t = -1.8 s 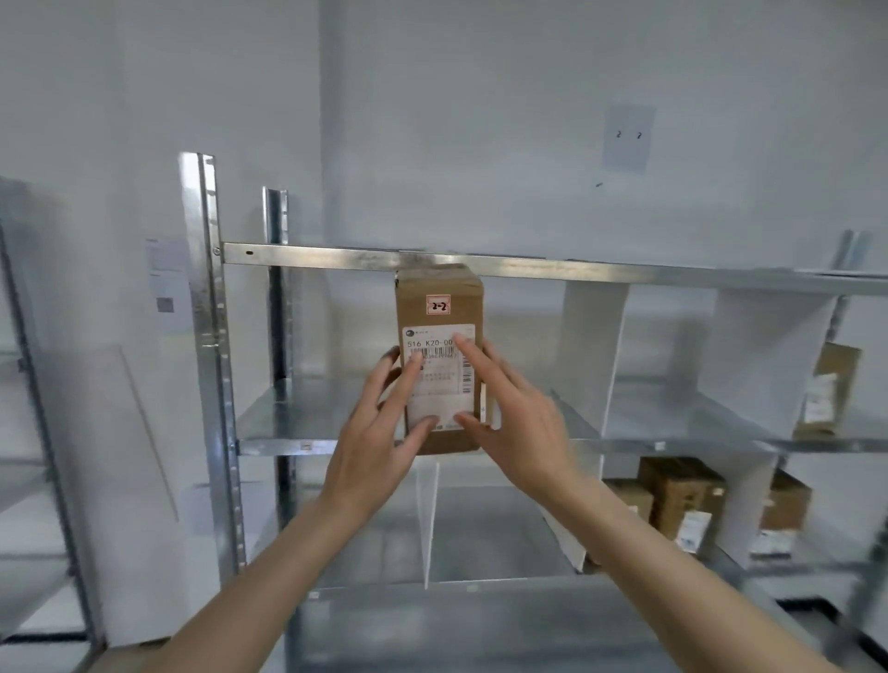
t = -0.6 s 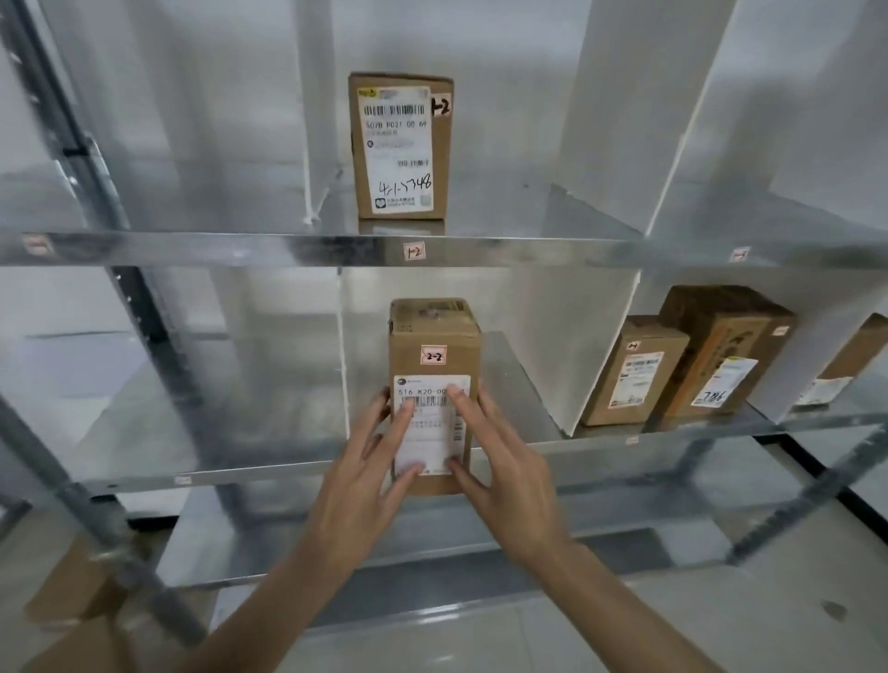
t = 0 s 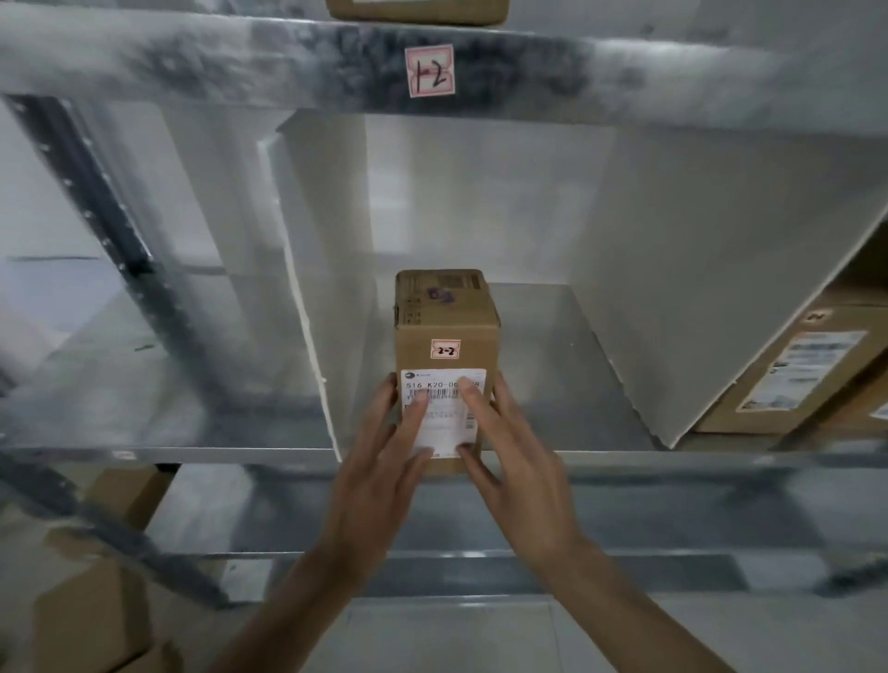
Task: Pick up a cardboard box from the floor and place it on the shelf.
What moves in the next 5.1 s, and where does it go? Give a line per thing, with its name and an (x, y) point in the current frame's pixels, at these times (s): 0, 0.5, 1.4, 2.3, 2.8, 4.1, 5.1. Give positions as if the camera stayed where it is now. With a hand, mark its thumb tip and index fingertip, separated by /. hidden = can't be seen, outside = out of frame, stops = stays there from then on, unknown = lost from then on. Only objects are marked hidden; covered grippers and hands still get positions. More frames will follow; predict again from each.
small upright cardboard box with white label and 2-2 sticker: (445, 369) (442, 354) (437, 321) (421, 319) stops
left hand: (425, 445)/(418, 387) (424, 440)/(427, 387) (420, 411)/(415, 360) outside outside outside outside
right hand: (459, 451)/(471, 381) (462, 448)/(461, 388) (456, 432)/(466, 357) outside outside outside outside

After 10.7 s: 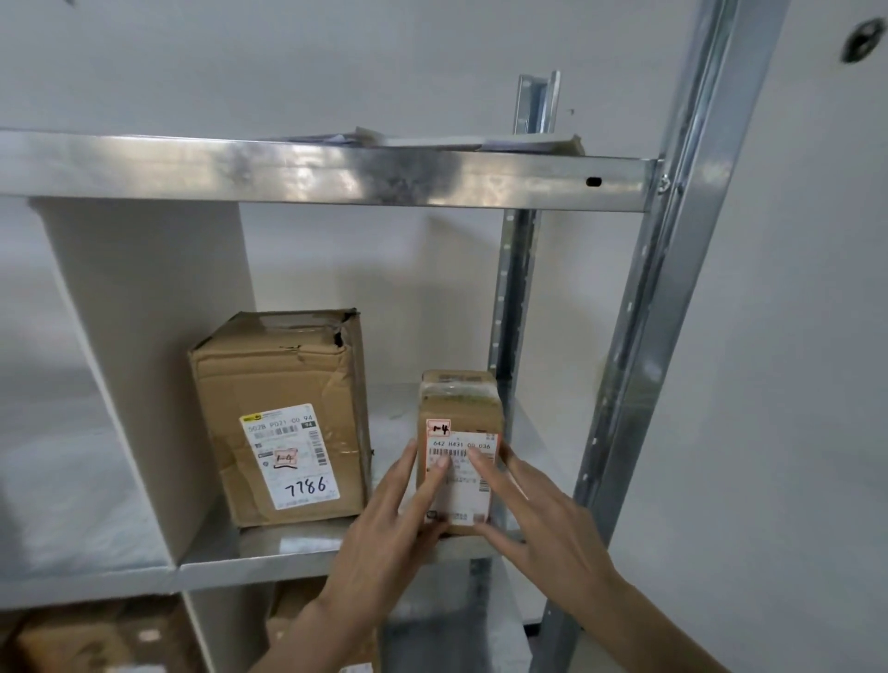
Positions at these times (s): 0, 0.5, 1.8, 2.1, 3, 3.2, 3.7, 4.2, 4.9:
small flat cardboard box with orange-edged label and 1-4 sticker: (459, 451) (459, 432) (454, 431) (454, 431) hidden hidden hidden hidden hidden
left hand: (448, 530)/(436, 453) (443, 506)/(437, 434) (418, 506)/(401, 426) (47, 551)/(30, 452) unknown
right hand: (474, 524)/(480, 440) (474, 519)/(470, 431) (453, 501)/(468, 416) (88, 531)/(119, 399) unknown

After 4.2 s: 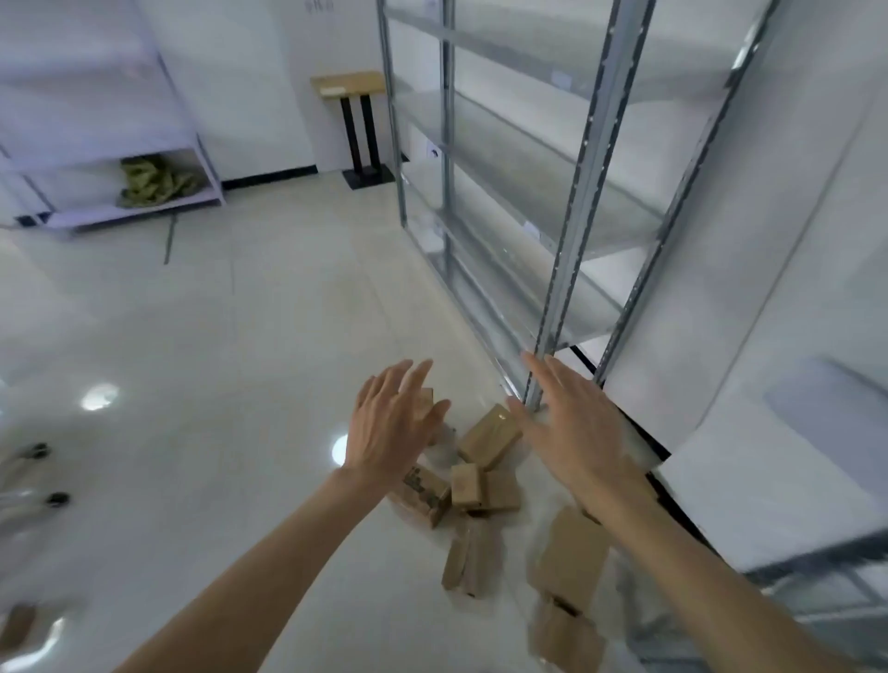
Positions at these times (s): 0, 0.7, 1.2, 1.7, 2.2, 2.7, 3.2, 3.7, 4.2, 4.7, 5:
long taped cardboard box with yellow-edged label and 2-1 sticker: (469, 558) (469, 558) (468, 559) (486, 513) (545, 384) (607, 263) outside hidden hidden hidden hidden
left hand: (443, 401)/(425, 361) (461, 509)/(459, 487) (467, 552)/(466, 523) (484, 519)/(477, 487) (527, 398)/(517, 361) (573, 313)/(564, 268) (748, 255)/(711, 90) unknown
right hand: (510, 394)/(529, 348) (481, 522)/(492, 510) (471, 545)/(487, 527) (486, 509)/(509, 493) (548, 412)/(574, 374) (620, 334)/(646, 295) outside unknown

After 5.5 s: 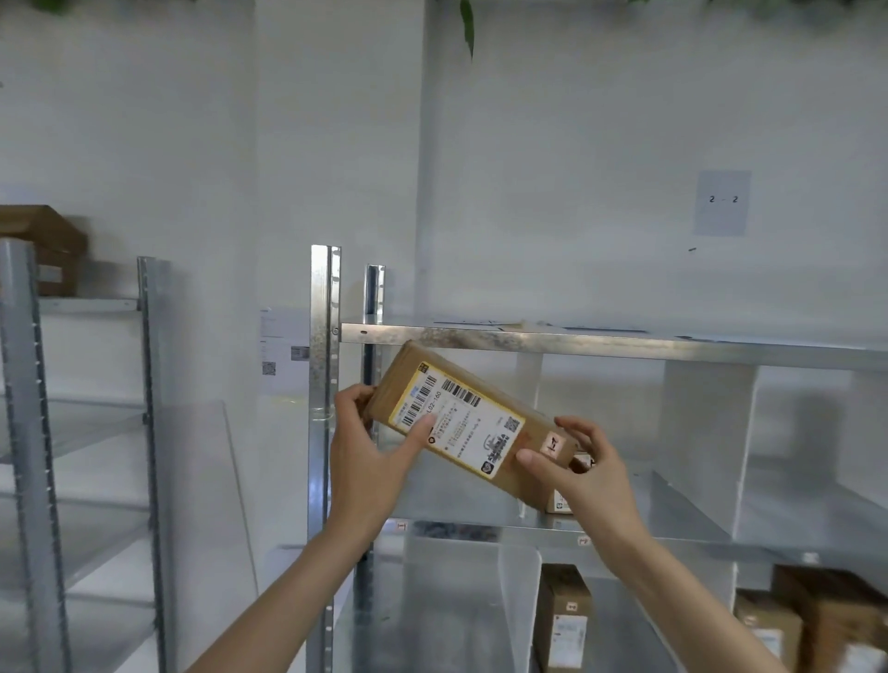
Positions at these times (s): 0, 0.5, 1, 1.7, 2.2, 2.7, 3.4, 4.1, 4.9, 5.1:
long taped cardboard box with yellow-edged label and 2-1 sticker: (472, 425) (482, 423) (530, 420) (470, 436) (435, 518) (388, 591) (384, 617) (384, 614) (390, 594) (390, 595)
left hand: (433, 421)/(385, 396) (438, 437)/(385, 381) (488, 475)/(471, 429) (468, 487)/(429, 420) (437, 574)/(401, 500) (380, 650)/(355, 582) outside/(357, 621) outside/(369, 633) (378, 663)/(378, 613) (378, 664)/(383, 615)
right hand: (523, 461)/(553, 418) (540, 451)/(571, 403) (584, 405)/(611, 363) (497, 469)/(509, 403) (455, 575)/(475, 489) (394, 651)/(414, 582) (387, 670)/(402, 620) outside/(394, 640) (396, 661)/(396, 621) (395, 662)/(395, 622)

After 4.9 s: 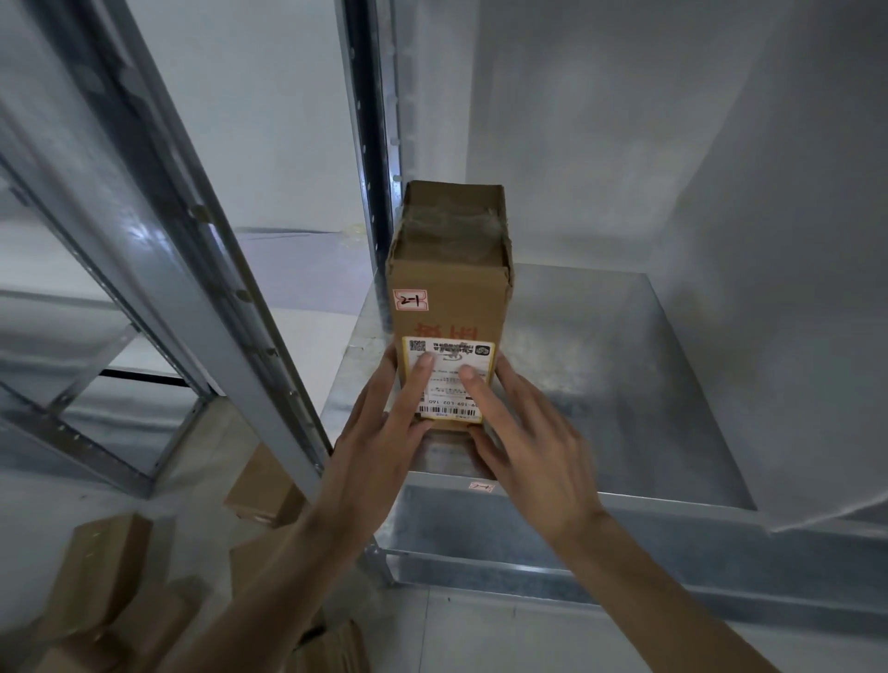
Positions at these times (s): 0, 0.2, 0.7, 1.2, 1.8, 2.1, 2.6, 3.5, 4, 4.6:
long taped cardboard box with yellow-edged label and 2-1 sticker: (450, 308) (451, 309) (455, 331) stops
worn squarish cardboard box marked 7786 with 2-4 sticker: (330, 651) (330, 651) (330, 651) (330, 651) (330, 651) (330, 651) (335, 668) (248, 605) outside hidden
left hand: (433, 431)/(428, 351) (434, 433)/(442, 357) (428, 451)/(407, 377) (6, 645)/outside outside outside outside/(268, 664) (182, 645)/(174, 632) outside unknown
right hand: (472, 428)/(474, 368) (471, 430)/(473, 369) (483, 472)/(502, 400) outside/(177, 531) outside outside/(189, 643) (319, 669)/(340, 626) (216, 639)/(239, 599) outside unknown

